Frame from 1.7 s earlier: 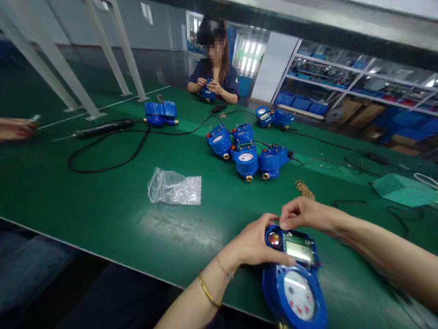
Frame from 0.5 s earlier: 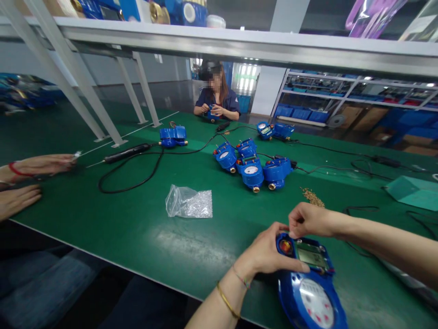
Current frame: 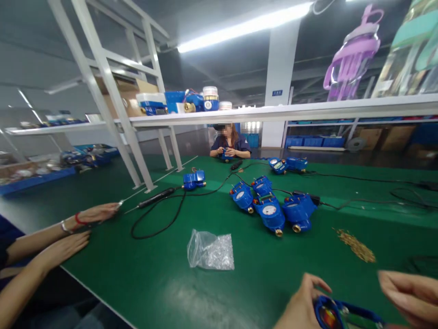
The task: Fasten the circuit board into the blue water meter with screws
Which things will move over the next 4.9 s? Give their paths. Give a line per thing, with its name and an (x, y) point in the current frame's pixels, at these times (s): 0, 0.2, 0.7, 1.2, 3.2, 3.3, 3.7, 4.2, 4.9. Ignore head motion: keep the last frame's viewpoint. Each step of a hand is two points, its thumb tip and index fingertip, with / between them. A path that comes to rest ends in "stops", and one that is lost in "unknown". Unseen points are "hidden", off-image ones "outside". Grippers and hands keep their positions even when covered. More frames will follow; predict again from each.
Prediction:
blue water meter: (349, 318) (319, 294) outside outside outside outside outside outside outside
left hand: outside/(327, 292) (343, 314)/(319, 290) outside/(329, 290) outside/(328, 291) outside/(322, 295) outside/(328, 296) outside/(337, 304) outside/(343, 311) outside/(342, 312)

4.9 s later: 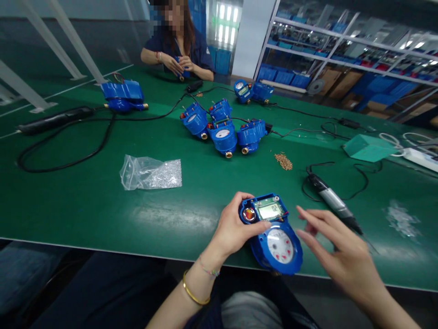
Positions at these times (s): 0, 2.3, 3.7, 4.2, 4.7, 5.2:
silver and black electric screwdriver: (333, 202) hidden hidden hidden hidden (403, 201)

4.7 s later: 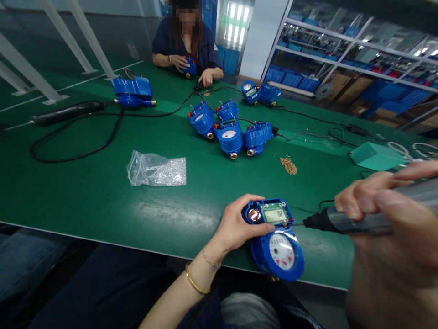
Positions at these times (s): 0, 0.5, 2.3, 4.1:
blue water meter: (276, 239) (273, 236) (235, 199) (226, 139)
blue water meter: (133, 91) (133, 91) (133, 91) (135, 107)
left hand: (279, 230)/(266, 203) (279, 233)/(263, 199) (227, 203)/(217, 174) (140, 108)/(135, 106)

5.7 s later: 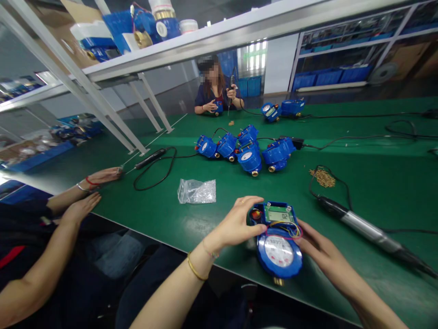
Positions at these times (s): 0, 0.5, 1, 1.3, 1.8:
left hand: (268, 230)/(264, 202) (277, 231)/(277, 202) (269, 213)/(277, 190) (260, 203)/(257, 187) (282, 212)/(275, 218)
right hand: (293, 232)/(290, 217) (310, 221)/(302, 204) (285, 215)/(285, 179) (284, 209)/(288, 188) (290, 213)/(298, 196)

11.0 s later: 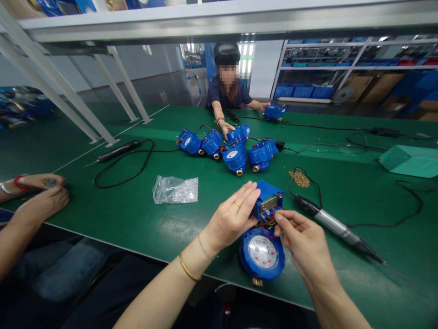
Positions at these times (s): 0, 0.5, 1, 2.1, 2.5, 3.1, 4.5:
left hand: (257, 211)/(262, 192) (253, 212)/(254, 193) (252, 214)/(256, 196) (248, 212)/(248, 192) (246, 212)/(248, 193) (248, 217)/(243, 191) (248, 219)/(239, 193)
right hand: (272, 212)/(272, 215) (269, 216)/(266, 217) (268, 214)/(266, 222) (262, 216)/(261, 216) (265, 216)/(263, 218) (263, 213)/(261, 222) (263, 215)/(259, 222)

